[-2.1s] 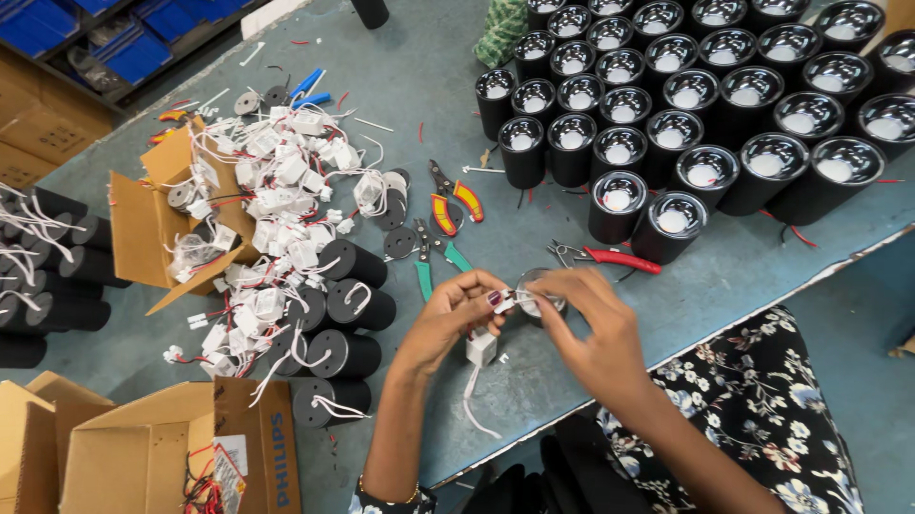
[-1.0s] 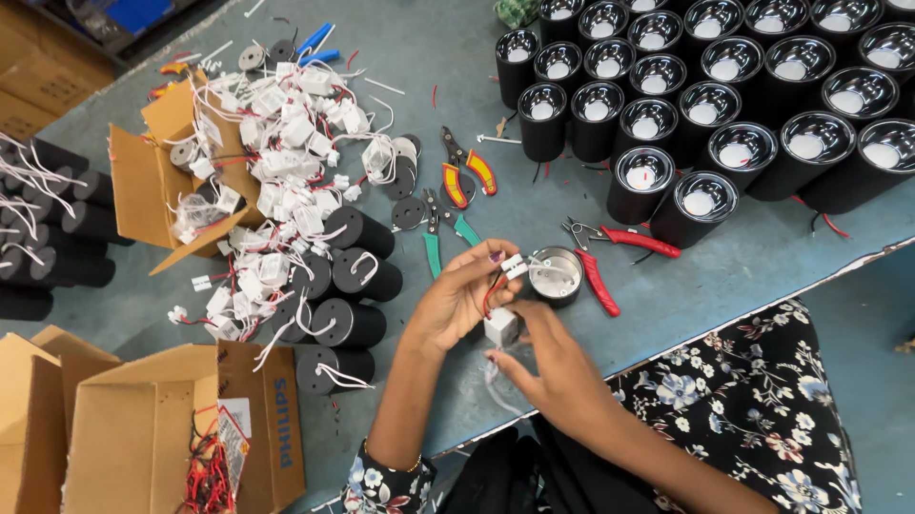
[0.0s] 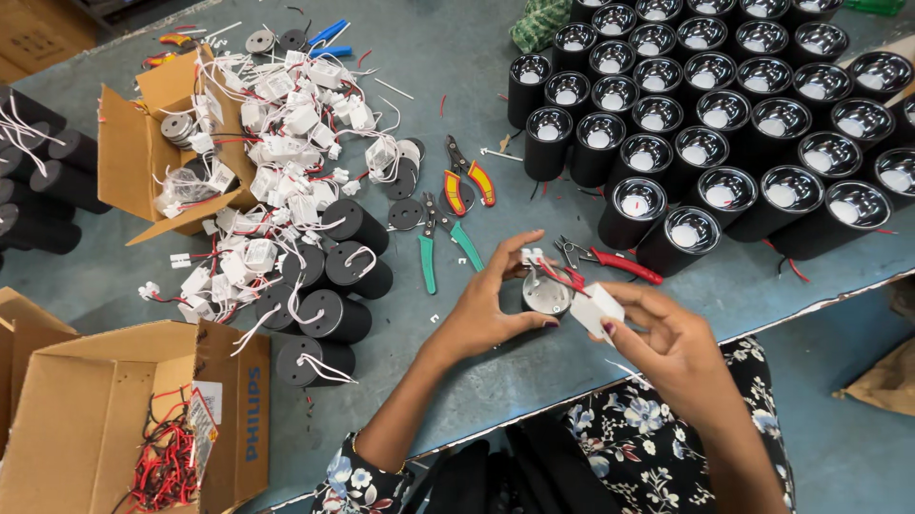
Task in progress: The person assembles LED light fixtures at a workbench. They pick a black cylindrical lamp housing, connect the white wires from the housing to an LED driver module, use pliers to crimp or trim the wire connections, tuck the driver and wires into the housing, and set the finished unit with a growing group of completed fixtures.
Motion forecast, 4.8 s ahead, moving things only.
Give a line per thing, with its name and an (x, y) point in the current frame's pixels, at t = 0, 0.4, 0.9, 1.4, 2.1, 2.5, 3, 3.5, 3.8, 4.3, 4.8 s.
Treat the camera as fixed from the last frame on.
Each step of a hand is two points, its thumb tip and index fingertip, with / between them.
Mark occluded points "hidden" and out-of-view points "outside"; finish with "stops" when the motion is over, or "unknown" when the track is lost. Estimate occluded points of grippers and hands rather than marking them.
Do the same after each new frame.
white LED driver with wires: (596, 310) (600, 300) (597, 297) (519, 285) (505, 271) (510, 290) (503, 276) (507, 279) stops
black cylindrical lamp housing: (546, 294) (544, 309) (542, 307) (546, 291) (507, 224) stops
red-handled cutting pliers: (592, 264) (592, 264) (592, 264) (592, 264) (592, 264) (580, 271) (582, 291) (565, 319) (534, 324) (539, 313) (539, 315)
left hand: (557, 327)/(541, 239) (526, 295)/(533, 269) (518, 295)/(503, 297) (516, 302)/(531, 288) (493, 270)/(515, 286) (503, 279)/(521, 306) (495, 266)/(518, 291) (497, 271)/(519, 289) (500, 274)/(511, 292) (504, 279)/(514, 292) (506, 283)/(514, 299)
right hand: (606, 329)/(597, 291) (595, 319)/(609, 289) (604, 319)/(619, 292) (526, 353)/(529, 329) (552, 286)/(569, 240) (571, 305)/(614, 251) (592, 322)/(627, 271) (578, 343)/(563, 329) (546, 353)/(535, 347) (553, 342)/(543, 334) (548, 330)/(544, 337)

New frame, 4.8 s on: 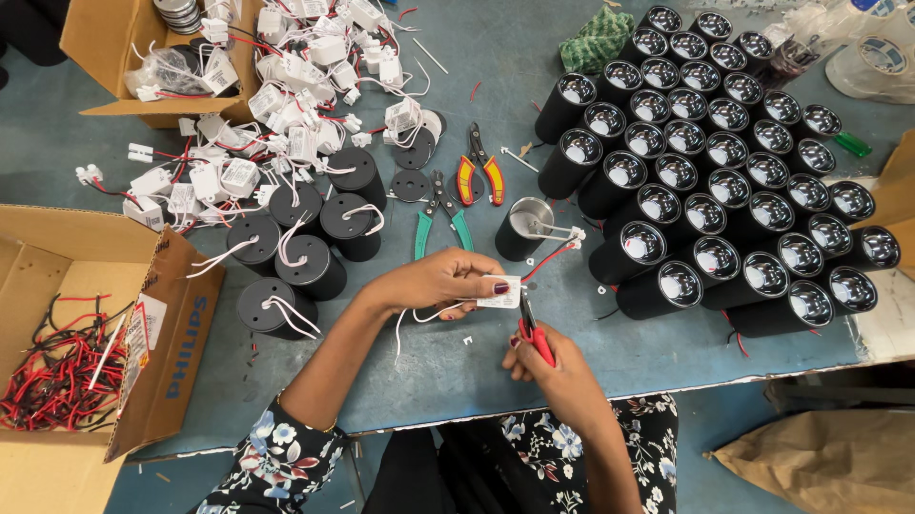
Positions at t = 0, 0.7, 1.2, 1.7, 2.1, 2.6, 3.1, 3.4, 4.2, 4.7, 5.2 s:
white LED driver with wires: (499, 291) (501, 293) (504, 288) (505, 287) (502, 298) (497, 289) (495, 294) (495, 291) (484, 250) (500, 271) (501, 266)
red-handled cutting pliers: (530, 328) (532, 332) (532, 341) (538, 324) (534, 347) (536, 324) (526, 351) (539, 326) (566, 336) (551, 331) (555, 328)
left hand: (498, 288)/(498, 305) (504, 289)/(502, 310) (502, 277)/(509, 309) (507, 291)/(504, 298) (501, 290)/(505, 320) (502, 286)/(490, 305) (490, 278)/(503, 309) (489, 275)/(499, 304) (473, 239)/(494, 260) (496, 281)/(499, 264) (490, 272)/(489, 260)
right hand: (519, 343)/(511, 348) (509, 345)/(519, 357) (520, 354)/(525, 367) (529, 330)/(540, 334) (519, 372)/(529, 377) (522, 341)/(535, 340) (518, 366)/(515, 382) (528, 329)/(541, 339) (543, 345)/(547, 354) (569, 302)/(532, 315) (570, 308)/(518, 305)

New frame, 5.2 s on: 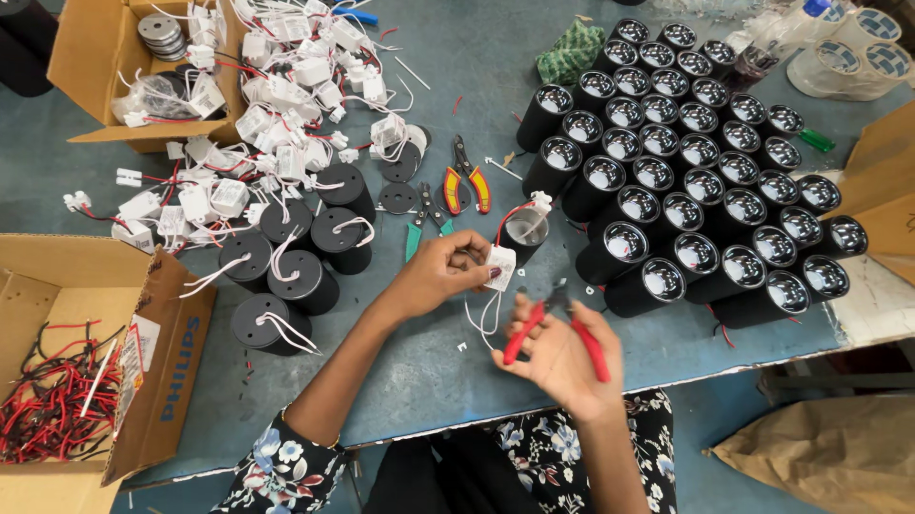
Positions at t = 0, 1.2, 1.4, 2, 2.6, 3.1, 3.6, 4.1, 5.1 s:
white LED driver with wires: (499, 267) (499, 270) (502, 268) (515, 277) (510, 270) (516, 274) (506, 270) (491, 279) (489, 282)
red-handled cutting pliers: (556, 321) (570, 357) (530, 399) (553, 339) (537, 341) (538, 327) (529, 320) (533, 317) (530, 327)
left hand: (489, 273)/(487, 262) (497, 266)/(503, 251) (497, 260)/(504, 251) (497, 271)/(498, 264) (492, 274)/(500, 260) (496, 277)/(499, 263) (485, 275)/(490, 261) (485, 285)/(488, 276) (481, 278)/(491, 283)
right hand: (568, 303)/(518, 303) (573, 382)/(529, 368) (535, 443)/(490, 412) (534, 351)/(525, 329) (519, 359)/(512, 344) (520, 340)/(516, 329) (512, 327)/(512, 324) (516, 310)/(525, 319) (509, 332)/(520, 347)

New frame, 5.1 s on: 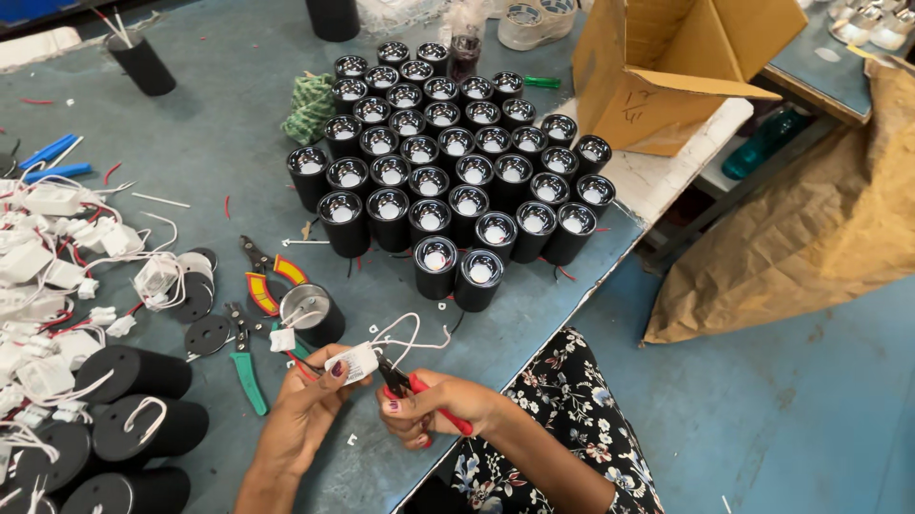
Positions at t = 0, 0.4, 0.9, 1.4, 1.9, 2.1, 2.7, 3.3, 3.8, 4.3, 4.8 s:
white LED driver with wires: (353, 363) (366, 361) (370, 359) (369, 363) (364, 359) (366, 354) (366, 361) (346, 361) (357, 362) (400, 328) (401, 334)
black cylindrical lamp housing: (313, 314) (313, 314) (313, 314) (313, 314) (313, 314) (313, 314) (313, 314) (313, 314) (313, 314) (285, 359) (333, 392)
red-handled cutting pliers: (405, 388) (393, 401) (409, 389) (404, 395) (402, 387) (404, 375) (391, 447) (369, 339) (362, 367) stops
left hand: (341, 367)/(358, 361) (350, 366)/(367, 354) (363, 365)/(369, 351) (360, 364)/(375, 353) (360, 363)/(366, 353) (366, 358)/(367, 347) (350, 362)/(374, 358) (327, 363)/(347, 350) (352, 364)/(352, 352) (324, 358)/(258, 303) (346, 360)/(335, 328)
right hand: (388, 407)/(410, 411) (400, 408)/(417, 416) (399, 392)/(420, 395) (401, 410)/(419, 410) (393, 397)/(409, 396) (411, 376)/(423, 363) (421, 444)/(435, 461) (378, 342)/(377, 301) (373, 379)/(363, 343) (426, 325)/(402, 312) (420, 337)/(404, 320)

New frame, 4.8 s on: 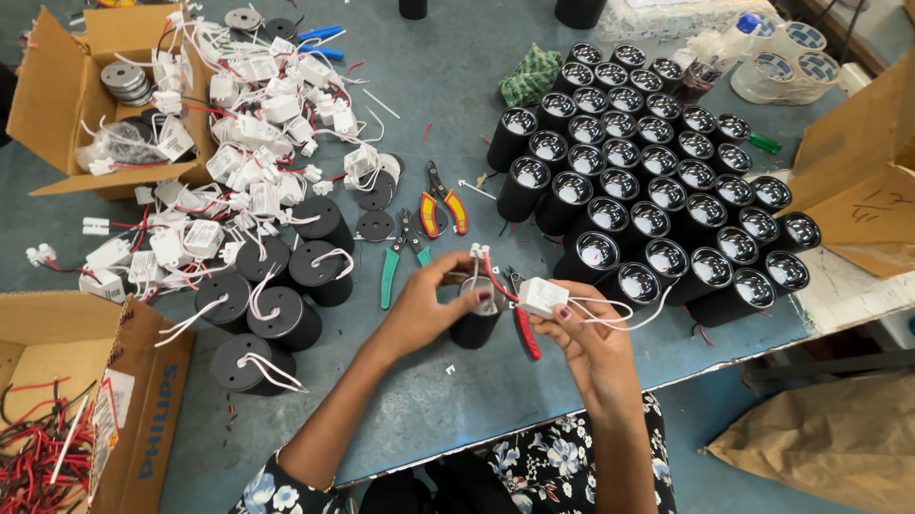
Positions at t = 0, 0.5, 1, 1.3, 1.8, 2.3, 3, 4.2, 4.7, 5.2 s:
white LED driver with wires: (543, 298) (538, 295) (486, 290) (474, 289) (470, 283) (473, 289) (466, 291) (470, 290) (482, 288) (474, 276)
black cylindrical lamp housing: (476, 314) (469, 303) (468, 306) (464, 305) (461, 305) (462, 308) (463, 303) (467, 304) (473, 302) (471, 291)
left hand: (482, 296)/(483, 266) (470, 279)/(474, 264) (455, 277)/(473, 252) (455, 273)/(471, 252) (447, 284)/(450, 261) (451, 294)/(448, 276) (452, 282)/(444, 265) (461, 292)/(464, 268) (476, 285)/(479, 265) (472, 312)/(493, 257)
right hand: (562, 309)/(550, 288) (547, 311)/(550, 284) (492, 309)/(507, 284) (480, 305)/(492, 281) (473, 304)/(489, 285) (474, 307)/(494, 287) (484, 302)/(488, 288) (484, 302)/(489, 287) (487, 316)/(483, 292) (480, 310)/(484, 273)

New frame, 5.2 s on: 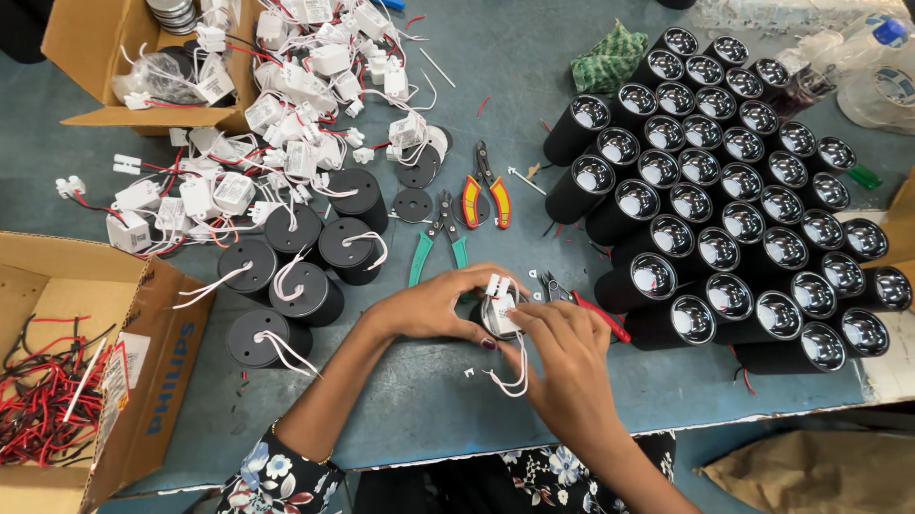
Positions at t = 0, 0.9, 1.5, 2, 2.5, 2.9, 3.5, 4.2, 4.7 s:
white LED driver with wires: (500, 314) (485, 336) (488, 335) (490, 341) (484, 349) (492, 347) stops
black cylindrical lamp housing: (493, 317) (481, 333) (487, 334) (485, 344) (479, 349) (484, 348) stops
left hand: (491, 352)/(525, 293) (482, 370)/(482, 302) (493, 370)/(484, 301) (497, 352)/(522, 323) (498, 351)/(519, 335) (501, 351)/(526, 330) (506, 347)/(529, 327) (502, 342)/(529, 322) (473, 372)/(527, 318)
right hand: (501, 352)/(513, 314) (475, 368)/(496, 325) (486, 369)/(504, 327) (496, 377)/(502, 336) (509, 385)/(504, 360) (517, 372)/(507, 353) (525, 349)/(524, 341) (489, 370)/(494, 345) (483, 368)/(492, 325)

